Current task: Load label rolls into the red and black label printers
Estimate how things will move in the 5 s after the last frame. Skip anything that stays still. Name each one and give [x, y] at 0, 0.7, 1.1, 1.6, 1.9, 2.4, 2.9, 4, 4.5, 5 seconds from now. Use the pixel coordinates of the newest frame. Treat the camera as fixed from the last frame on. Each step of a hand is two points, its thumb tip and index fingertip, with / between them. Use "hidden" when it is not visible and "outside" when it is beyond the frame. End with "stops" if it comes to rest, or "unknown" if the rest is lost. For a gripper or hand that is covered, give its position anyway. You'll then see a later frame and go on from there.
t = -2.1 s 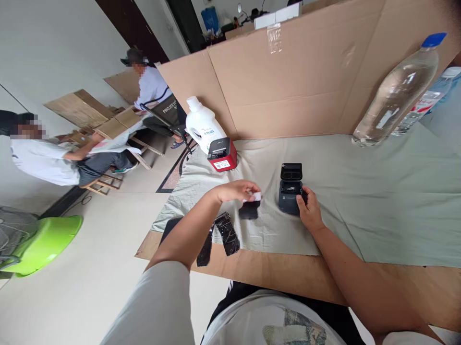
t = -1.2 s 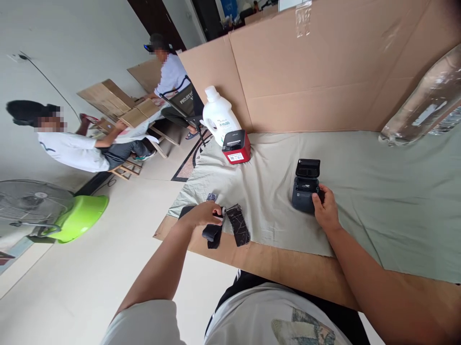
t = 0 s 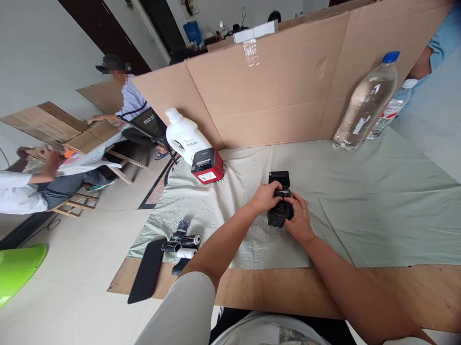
black label printer: [279, 201] [279, 202] [280, 204] [281, 205] [282, 204] [283, 202] [346, 165] [344, 161] stops
red label printer with black lid: [207, 167] [207, 167] [207, 167] [207, 167] [207, 167] [207, 167] [207, 167] [207, 166] [272, 185] [281, 195]
left hand: [279, 197]/[283, 190] [267, 175]/[269, 169] [267, 191]/[273, 188] [275, 204]/[280, 194] [279, 208]/[280, 193] [277, 221]/[284, 187] [340, 181]/[345, 152] [191, 165]/[198, 163] unknown
right hand: [280, 212]/[284, 198] [293, 210]/[284, 209] [293, 206]/[292, 196] [285, 211]/[283, 197] [287, 210]/[284, 198] [298, 203]/[296, 194] [295, 205]/[294, 197] unknown

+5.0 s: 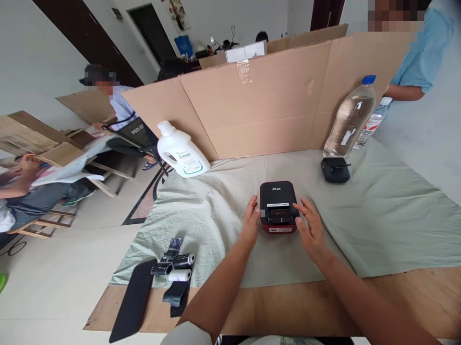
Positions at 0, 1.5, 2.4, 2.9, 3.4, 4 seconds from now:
black marbled label roll: hidden [281, 201] [227, 258] [201, 263] stops
black marbled label roll: [184, 261] [184, 261] hidden hidden [174, 260] [277, 204]
left hand: [258, 209]/[256, 196] [280, 206]/[279, 202] [226, 263]/[232, 253] [182, 260]/[190, 254] [165, 260]/[168, 256] [280, 206]/[282, 198]
right hand: [298, 218]/[294, 207] [298, 218]/[291, 205] [297, 217]/[290, 206] [296, 217]/[290, 206] [296, 217]/[290, 206] [284, 221]/[296, 201]

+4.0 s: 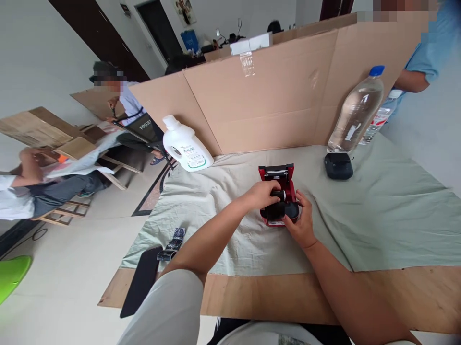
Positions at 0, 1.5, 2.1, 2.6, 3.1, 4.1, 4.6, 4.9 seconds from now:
black label printer: [339, 166] [339, 166] [339, 166] [339, 166] [339, 166] [339, 166] [333, 163] [329, 166]
red label printer with black lid: [279, 200] [278, 199] [279, 199] [279, 200] [270, 197] [220, 179] [202, 173] [202, 173]
left hand: [279, 199]/[281, 192] [270, 216]/[271, 198] [270, 212]/[270, 200] [254, 198]/[258, 193] [249, 198]/[254, 191] unknown
right hand: [283, 214]/[295, 195] [278, 218]/[284, 204] [275, 216]/[285, 201] [290, 210]/[299, 192] [290, 221]/[287, 195] [272, 220]/[269, 210] [321, 164]/[338, 151] [321, 175]/[333, 163]

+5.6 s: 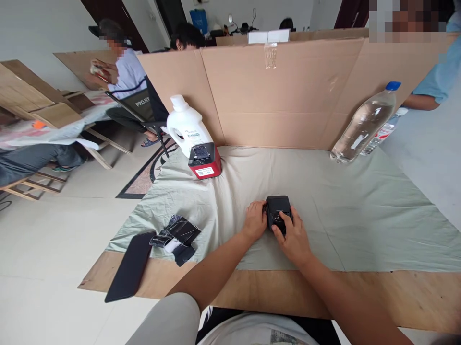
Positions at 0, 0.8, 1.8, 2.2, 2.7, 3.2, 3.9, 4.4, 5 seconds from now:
black marbled label roll: hidden hidden [279, 213] [279, 213] [279, 208] [279, 212] [216, 242] [214, 235] [214, 235]
black marbled label roll: [184, 230] [184, 230] [184, 230] [184, 230] [184, 230] [184, 230] [184, 230] [190, 227] [278, 208]
left hand: [263, 212]/[267, 204] [268, 210]/[268, 195] [269, 208]/[269, 205] [270, 209]/[273, 203] [274, 202]/[276, 195] [281, 210]/[280, 206] [216, 239]/[222, 230] [187, 235]/[198, 224] [275, 207]/[274, 202]
right hand: [275, 225]/[279, 214] [283, 221]/[290, 204] [286, 217]/[288, 203] [286, 218]/[286, 206] stops

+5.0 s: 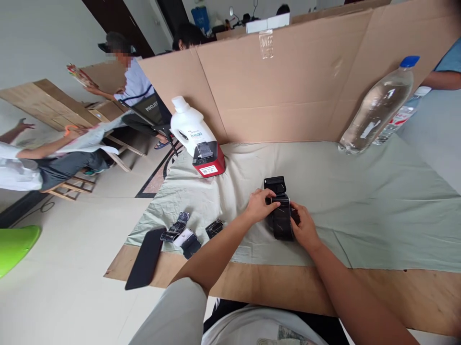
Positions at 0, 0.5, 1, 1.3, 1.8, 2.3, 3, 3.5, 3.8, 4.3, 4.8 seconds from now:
black label printer: [278, 205] [280, 204] [279, 204] [278, 205] [280, 204] [289, 202] [286, 204] [286, 209] [286, 210] [285, 211] [282, 207]
black marbled label roll: [280, 204] [280, 205] [281, 206] [280, 207] [281, 206] [290, 204] [287, 204] [287, 216] hidden hidden hidden
left hand: [278, 203]/[276, 198] [276, 204]/[274, 199] [276, 203]/[277, 199] [276, 204]/[277, 200] [276, 201]/[274, 191] [284, 201]/[282, 192] [282, 207]/[274, 191] [272, 195]/[278, 185] [277, 214]/[283, 204] [278, 214]/[282, 204] [262, 205]/[266, 197]
right hand: [289, 215]/[288, 203] [288, 216]/[288, 201] [288, 219]/[286, 199] [287, 220]/[284, 200] [287, 220]/[289, 200] [299, 216]/[300, 200] [298, 215]/[296, 199] [291, 213]/[300, 196] [295, 214]/[291, 204] [285, 215]/[287, 206] [271, 219]/[283, 199]

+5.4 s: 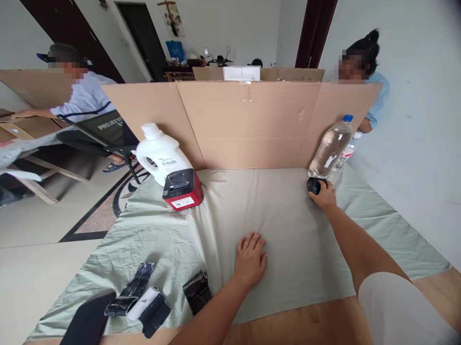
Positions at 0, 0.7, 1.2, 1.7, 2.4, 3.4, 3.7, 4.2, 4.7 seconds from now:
red label printer with black lid: [183, 190] [183, 191] [204, 185] [272, 221] [273, 239] stops
black marbled label roll: hidden hidden hidden hidden hidden [278, 250] [278, 250] [279, 239] [269, 247]
left hand: [263, 253]/[267, 242] [162, 192]/[163, 194] [195, 190]/[189, 181] [264, 230]/[253, 215] [258, 246]/[253, 226] [258, 250]/[250, 217] [258, 246]/[258, 224] [273, 236]/[273, 235] [263, 242]/[268, 229]
right hand: [309, 192]/[319, 182] [203, 203]/[206, 186] [216, 208]/[218, 187] [292, 255]/[289, 229] [295, 244]/[284, 230] [285, 252]/[293, 227] [295, 257]/[286, 233] [293, 256]/[285, 236] [291, 255]/[284, 237]

